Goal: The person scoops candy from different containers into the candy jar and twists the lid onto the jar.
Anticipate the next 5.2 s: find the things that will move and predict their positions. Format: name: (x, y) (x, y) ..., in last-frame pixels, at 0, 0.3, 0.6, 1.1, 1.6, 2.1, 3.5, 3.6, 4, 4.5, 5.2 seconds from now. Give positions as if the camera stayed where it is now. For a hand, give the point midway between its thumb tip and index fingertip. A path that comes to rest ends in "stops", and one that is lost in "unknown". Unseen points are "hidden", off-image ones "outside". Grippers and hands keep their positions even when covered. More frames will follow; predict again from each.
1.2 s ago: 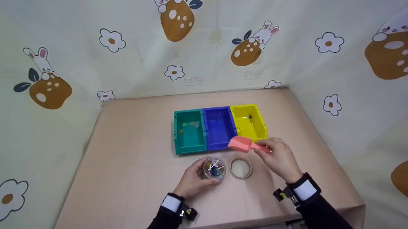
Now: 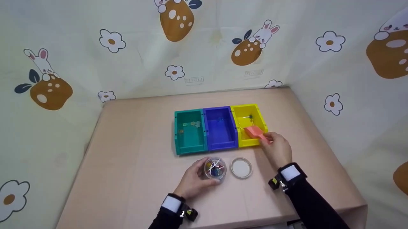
round white jar lid: (241, 168) (241, 168) (241, 168) (241, 168) (241, 168) (241, 168) (227, 157) (223, 158) (215, 166) stops
right hand: (260, 139) (260, 141) (262, 142) (257, 142) (240, 159) (237, 170) (226, 162) (221, 167) (211, 177) stops

